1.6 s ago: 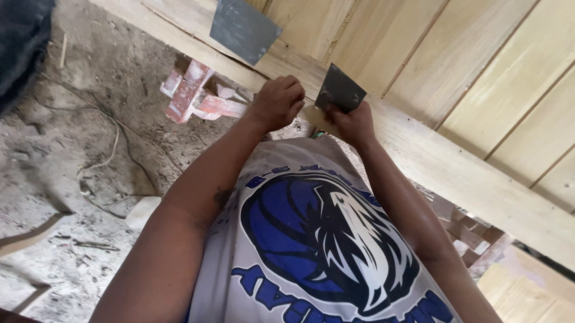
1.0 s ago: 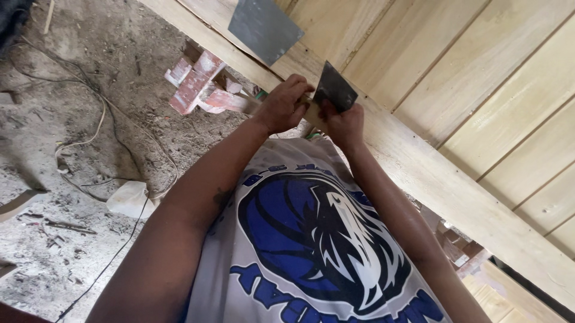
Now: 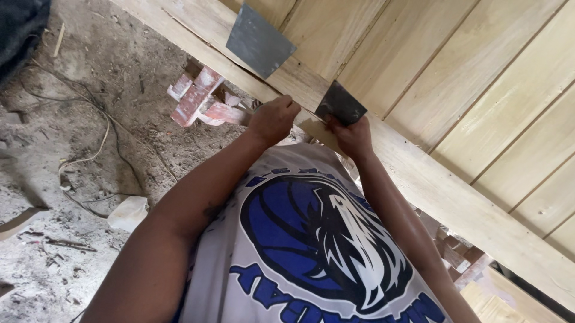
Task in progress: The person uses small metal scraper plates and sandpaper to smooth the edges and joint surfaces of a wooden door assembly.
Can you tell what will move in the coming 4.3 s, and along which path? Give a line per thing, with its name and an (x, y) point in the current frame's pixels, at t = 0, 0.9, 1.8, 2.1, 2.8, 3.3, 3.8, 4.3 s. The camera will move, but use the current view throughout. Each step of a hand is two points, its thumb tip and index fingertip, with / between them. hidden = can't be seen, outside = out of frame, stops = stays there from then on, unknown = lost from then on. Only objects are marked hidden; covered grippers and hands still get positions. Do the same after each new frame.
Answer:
small gray metal scraper plate: (341, 105) (313, 93) (308, 86) (306, 87) (361, 116) (410, 128) (357, 95) (323, 123)
left hand: (290, 113)/(292, 112) (298, 103)/(296, 94) (290, 95)/(292, 91) (290, 96)/(289, 95) (305, 118)/(306, 91) (338, 142)/(343, 124) (314, 117)/(312, 114) (312, 101)/(320, 113)
right hand: (329, 117)/(328, 117) (314, 103)/(315, 98) (307, 102)/(311, 98) (308, 103)/(319, 103) (359, 133)/(361, 125) (392, 132)/(401, 125) (347, 110)/(348, 104) (332, 131)/(331, 118)

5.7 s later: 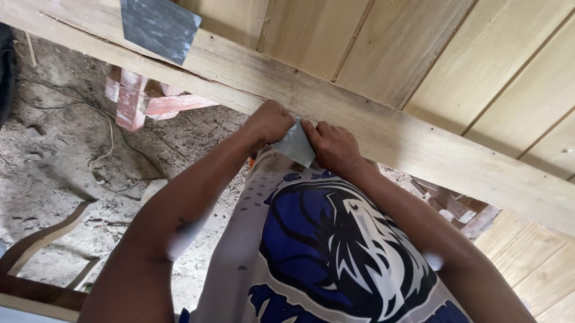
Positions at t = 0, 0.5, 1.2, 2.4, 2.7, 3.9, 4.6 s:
small gray metal scraper plate: (296, 144) (299, 144) (313, 149) (262, 79) (259, 73) (269, 84) (294, 92)
left hand: (293, 122)/(290, 130) (293, 124)/(288, 132) (301, 130)/(300, 130) (252, 95)/(255, 93) (247, 90)/(250, 83) (266, 84)/(260, 82) (283, 100)/(280, 101)
right hand: (313, 141)/(304, 119) (317, 151)/(307, 122) (330, 150)/(319, 125) (270, 99)/(278, 94) (270, 90)/(284, 87) (274, 97)/(287, 98) (296, 106)/(314, 105)

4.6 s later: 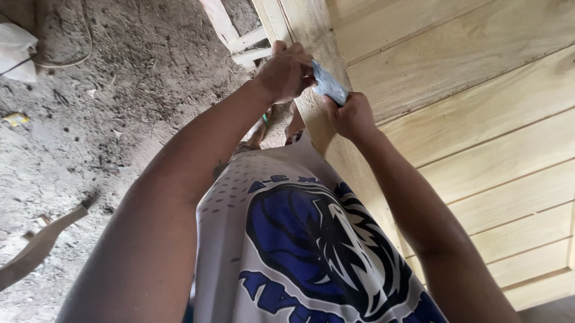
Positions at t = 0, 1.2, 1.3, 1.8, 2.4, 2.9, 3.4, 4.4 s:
small gray metal scraper plate: (329, 84) (382, 114) (382, 108) (380, 104) (326, 102) (323, 95) (306, 93) (307, 107)
left hand: (315, 84)/(308, 83) (286, 98)/(294, 87) (287, 88)/(304, 75) (288, 94)/(302, 73) (307, 58)/(304, 53) (252, 73)/(248, 46) outside outside
right hand: (324, 98)/(336, 107) (360, 123)/(359, 132) (360, 120)/(358, 129) (356, 113)/(352, 124) (333, 112)/(333, 82) (325, 104)/(332, 71) (321, 105)/(323, 71) (312, 110)/(316, 87)

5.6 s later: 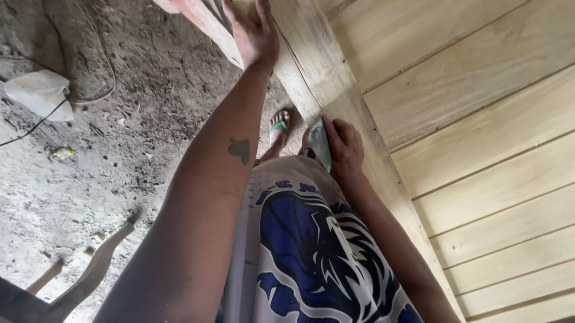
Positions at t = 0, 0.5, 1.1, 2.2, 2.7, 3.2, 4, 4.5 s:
small gray metal scraper plate: (319, 143) (308, 139) (324, 114) (305, 116) (323, 141) (326, 116) hidden hidden
left hand: (261, 1)/outside (261, 6)/outside (267, 5)/outside (273, 31)/(242, 28) (271, 31)/(231, 24) (270, 32)/(245, 28) (270, 67)/(247, 59) (277, 69)/(276, 68)
right hand: (311, 152)/(327, 118) (307, 141)/(320, 113) (325, 125)/(317, 107) (298, 120)/(298, 111) (323, 149)/(324, 148) (323, 125)/(328, 130) (365, 93)/(369, 86) (378, 49)/(385, 49)

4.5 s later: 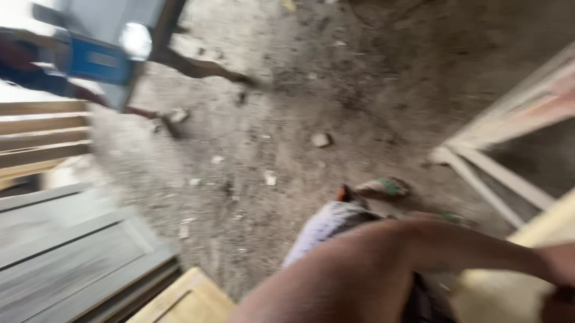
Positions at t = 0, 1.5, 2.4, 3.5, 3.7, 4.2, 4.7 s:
small gray metal scraper plate: hidden (456, 224) (439, 208) (464, 175) (458, 171) (474, 186) (454, 185)
left hand: (503, 111)/(489, 103) (419, 176)/(423, 167) (420, 186)/(425, 172) (432, 172)/(455, 154) (426, 162)/(446, 147) (437, 170)/(438, 160) (436, 164)/(442, 159)
right hand: (546, 170)/(549, 175) (446, 218)/(451, 216) (431, 202)/(432, 200) (444, 175)/(440, 178) (437, 172)/(432, 172) (459, 182)/(462, 178) (446, 181)/(450, 177)

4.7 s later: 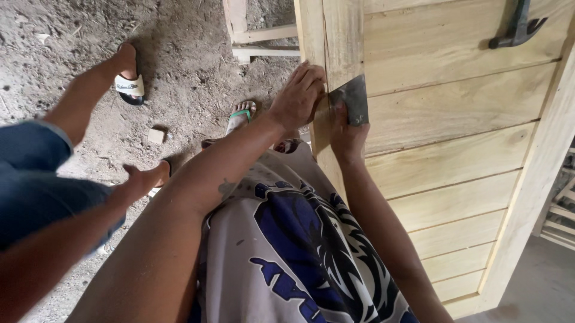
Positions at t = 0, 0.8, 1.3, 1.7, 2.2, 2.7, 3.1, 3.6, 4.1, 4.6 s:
small gray metal scraper plate: (349, 100) (312, 67) (354, 96) (349, 100) (355, 103) (349, 104) (356, 93) (356, 88) (352, 89) (350, 101)
left hand: (323, 93)/(324, 86) (318, 104)/(307, 88) (316, 91)/(308, 88) (325, 101)/(313, 93) (224, 40)/(215, 69) (328, 98)/(337, 82) (333, 97)/(333, 98) (337, 91)/(334, 88) (337, 89)/(335, 88) (338, 94)/(333, 99)
right hand: (340, 103)/(342, 96) (316, 82)/(324, 89) (341, 102)/(341, 100) (336, 106)/(335, 101) (339, 108)/(338, 105) (342, 114)/(348, 116) (344, 106)/(346, 110) (345, 98)/(347, 106) (343, 102)/(347, 108) (342, 109)/(345, 110)

